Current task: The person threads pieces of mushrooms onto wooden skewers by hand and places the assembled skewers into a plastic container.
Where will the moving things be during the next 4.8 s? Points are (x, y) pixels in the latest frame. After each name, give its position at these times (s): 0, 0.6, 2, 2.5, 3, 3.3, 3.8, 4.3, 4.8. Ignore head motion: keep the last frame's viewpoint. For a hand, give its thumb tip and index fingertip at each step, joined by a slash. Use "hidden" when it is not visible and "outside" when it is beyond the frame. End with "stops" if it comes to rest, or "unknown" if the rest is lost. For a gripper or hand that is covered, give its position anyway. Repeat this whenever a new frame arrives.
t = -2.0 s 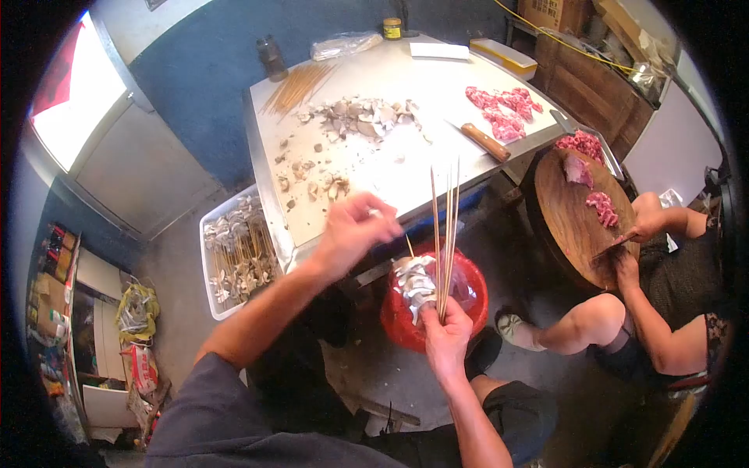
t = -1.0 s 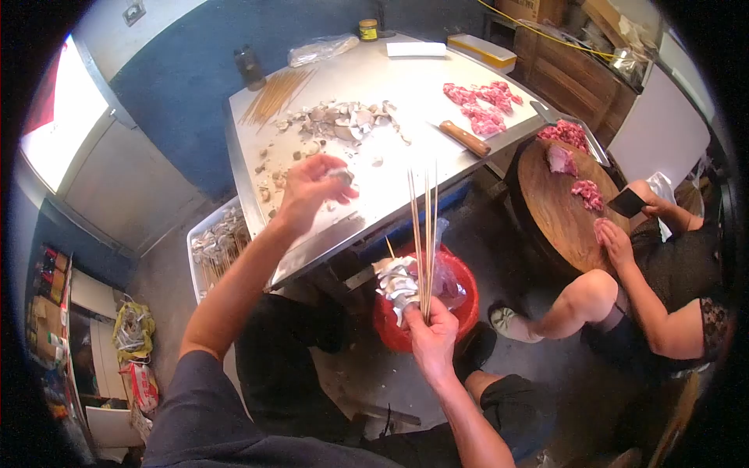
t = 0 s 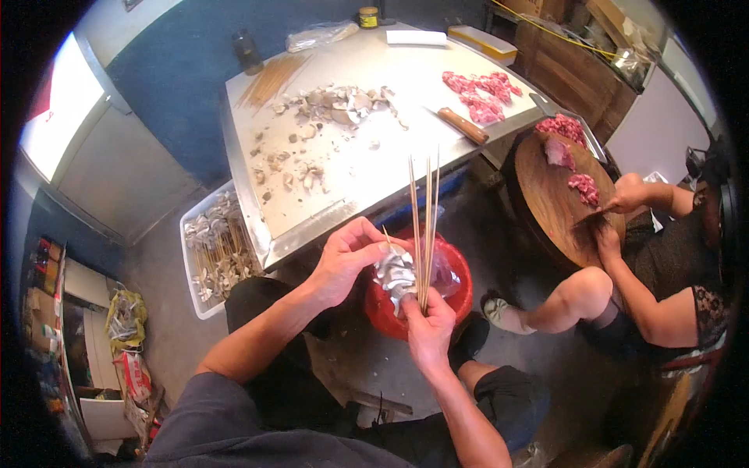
bunch of bare wooden skewers: (424, 239) (420, 234) (424, 234) (432, 233) (423, 235) (421, 237) (416, 239) (419, 236) (396, 229)
skewer full of mushroom pieces: (398, 275) (394, 270) (399, 271) (402, 266) (394, 270) (393, 270) (388, 271) (385, 249) (374, 222)
white mushroom piece: hidden hidden (344, 104) (358, 182) (381, 219) (381, 220) (382, 236) hidden hidden
left hand: (385, 245)/(383, 245) (335, 112)/(346, 106) (345, 99)/(347, 94) (361, 195)/(363, 178) (368, 216)/(369, 210) (367, 219)/(368, 216) (374, 232)/(370, 232) (373, 237)/(368, 215) (358, 216)/(372, 213)

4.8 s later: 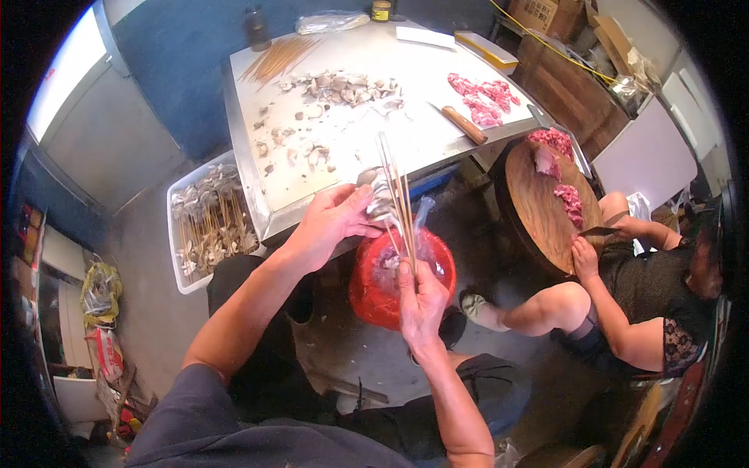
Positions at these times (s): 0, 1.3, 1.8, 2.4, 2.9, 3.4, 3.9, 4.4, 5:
bunch of bare wooden skewers: (401, 211) (385, 223) (393, 222) (379, 224) (381, 223) (381, 226) (404, 218) (393, 224) (394, 226)
skewer full of mushroom pieces: (382, 201) (290, 153) (288, 154) (288, 153) (295, 156) (317, 173) (342, 180) (337, 191) (341, 196)
single wooden skewer: hidden (364, 217) (349, 218) (350, 224) (342, 227) (347, 234) (366, 236) (362, 242) (364, 243)
left hand: (370, 193)/(380, 193) (286, 149)/(289, 137) (289, 151)/(290, 138) (286, 150)/(289, 138) (294, 155)/(295, 136) (314, 169)/(319, 152) (338, 176)/(345, 160) (314, 164)/(321, 160) (316, 166)/(323, 168)
right hand: (406, 264)/(404, 264) (384, 280)/(391, 276) (380, 278)/(383, 285) (373, 282)/(371, 281) (375, 283)/(374, 280) (372, 285)/(371, 286) (383, 278)/(381, 278) (382, 280)/(380, 282) (384, 280)/(385, 283)

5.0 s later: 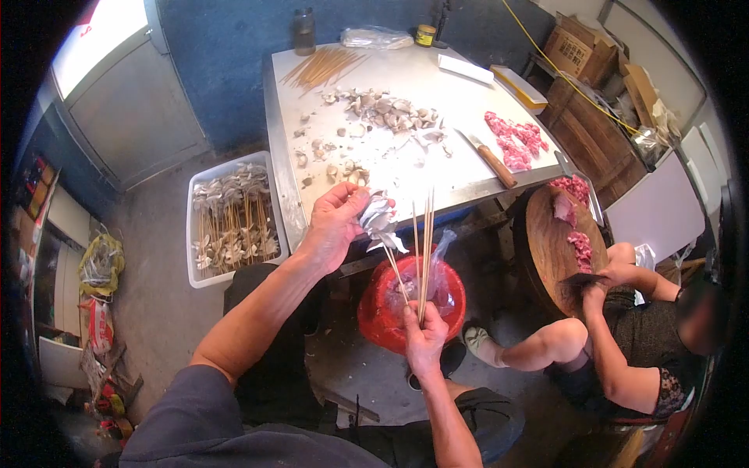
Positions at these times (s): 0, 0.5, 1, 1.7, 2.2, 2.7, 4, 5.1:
bunch of bare wooden skewers: (424, 257) (431, 253) (410, 241) (441, 238) (434, 235) (423, 242) (445, 238) (408, 245)
skewer full of mushroom pieces: (380, 222) (388, 236) (399, 247) (414, 270) (414, 267) (409, 267) (410, 274) (257, 238)
left hand: (363, 190)/(369, 194) (378, 205)/(383, 208) (390, 214)/(394, 219) (411, 245)/(414, 248) (406, 236)/(409, 239) (401, 237)/(404, 238) (417, 264)/(417, 256) (258, 245)/(266, 247)
right hand: (408, 307)/(407, 310) (405, 308)/(402, 309) (413, 291)/(415, 280) (418, 290)/(415, 288) (417, 294)/(414, 296) (409, 296)/(405, 296) (415, 293)/(408, 290) (393, 294)/(385, 293)

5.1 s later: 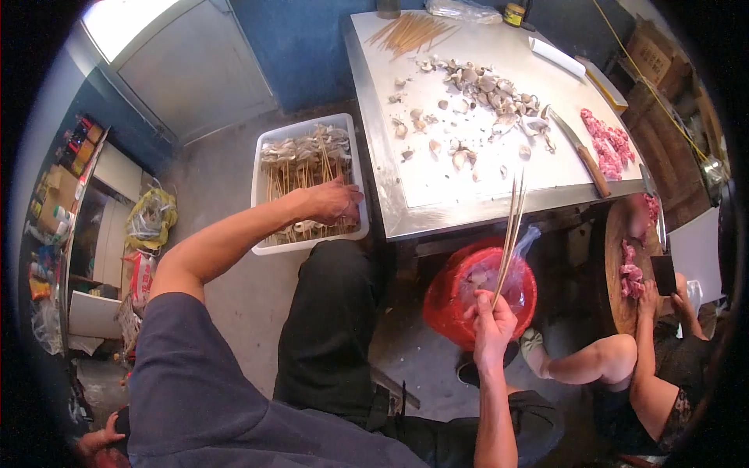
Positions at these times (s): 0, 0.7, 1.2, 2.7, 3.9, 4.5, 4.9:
bunch of bare wooden skewers: (508, 243) (497, 239) (489, 241) (524, 241) (561, 245) (552, 249) (548, 243)
skewer full of mushroom pieces: (335, 208) (324, 181) (329, 193) hidden hidden hidden hidden
pile of mushroom pieces: (491, 91) (491, 91) (491, 91) (513, 109) (506, 146) (468, 134) (511, 144)
left hand: (334, 215)/(343, 218) (333, 163)/(331, 162) (344, 170)/(341, 170) (508, 97)/(500, 94) (509, 135)/(504, 125) (423, 74)/(416, 72) (467, 61)/(465, 66)
right hand: (484, 294)/(475, 291) (476, 294)/(467, 293) (475, 294)/(463, 293) (512, 296)/(520, 297) (538, 307)/(538, 304) (532, 307)/(532, 306) (529, 302)/(528, 302)

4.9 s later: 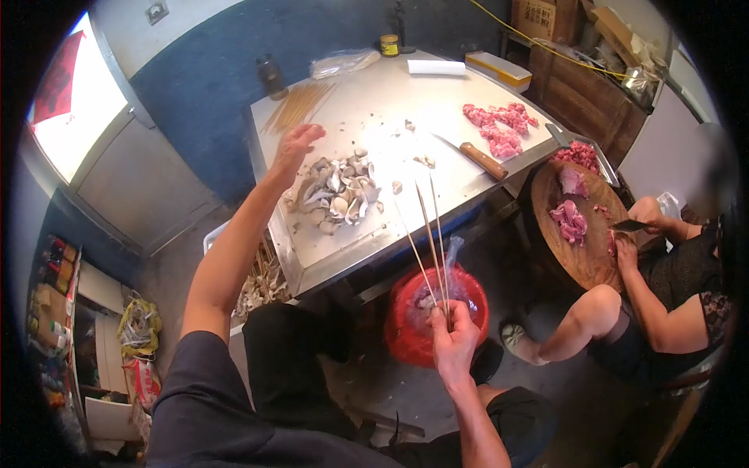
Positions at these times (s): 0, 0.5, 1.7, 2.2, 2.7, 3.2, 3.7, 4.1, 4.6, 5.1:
bunch of bare wooden skewers: (435, 252) (434, 256) (406, 264) (407, 265) (426, 263) (420, 267) (413, 265) (409, 265) (410, 267) (422, 266)
wooden skewer for a few mushroom pieces: (417, 257) (418, 274) (387, 273) (387, 274) (408, 281) (401, 285) (396, 287) (386, 277) (387, 277) (402, 283)
white wedge-shaped mushroom piece: hidden (324, 197) (354, 224) (353, 225) (394, 268) (391, 271) (385, 272) (380, 273) (381, 273) (392, 270)
small grey mushroom piece: hidden hidden hidden hidden hidden hidden (327, 197) (348, 217) (350, 218) (374, 235)
left hand: (318, 127)/(323, 130) (315, 198)/(320, 190) (344, 216)/(353, 212) (345, 217)/(346, 217) (380, 255)/(382, 253) (332, 206)/(340, 194) (325, 197)/(328, 186) (354, 224)/(351, 214) (356, 226)/(351, 216) (370, 242)/(367, 234)
right hand: (436, 310)/(438, 310) (432, 315)/(433, 315) (412, 325)/(412, 322) (414, 326)/(412, 323) (422, 321)/(421, 319) (418, 323)/(417, 322) (413, 325)/(412, 324) (411, 326)/(408, 325) (411, 326)/(409, 326) (418, 325)/(417, 324)

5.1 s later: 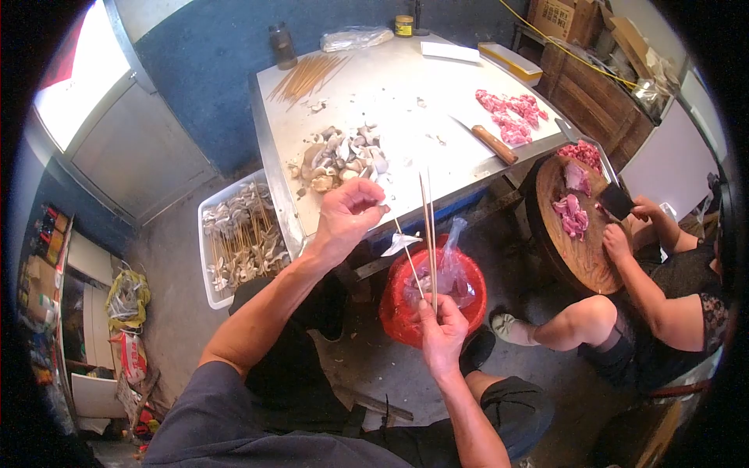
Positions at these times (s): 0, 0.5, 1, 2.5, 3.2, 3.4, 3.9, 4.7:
small grey mushroom piece: (386, 204) (405, 230) (395, 234) hidden hidden hidden hidden hidden
white mushroom piece: hidden (348, 177) (340, 170) (399, 228) (387, 232) (384, 234) (390, 232) hidden
grey-capped mushroom piece: hidden hidden hidden (371, 175) (352, 177) (362, 182) (371, 188) (401, 222)
left hand: (381, 210)/(380, 202) (346, 183)/(350, 170) (335, 178)/(337, 170) (368, 183)/(359, 181) (356, 177)/(358, 167) (359, 178)/(363, 173) (365, 177)/(372, 180) (342, 172)/(343, 168)

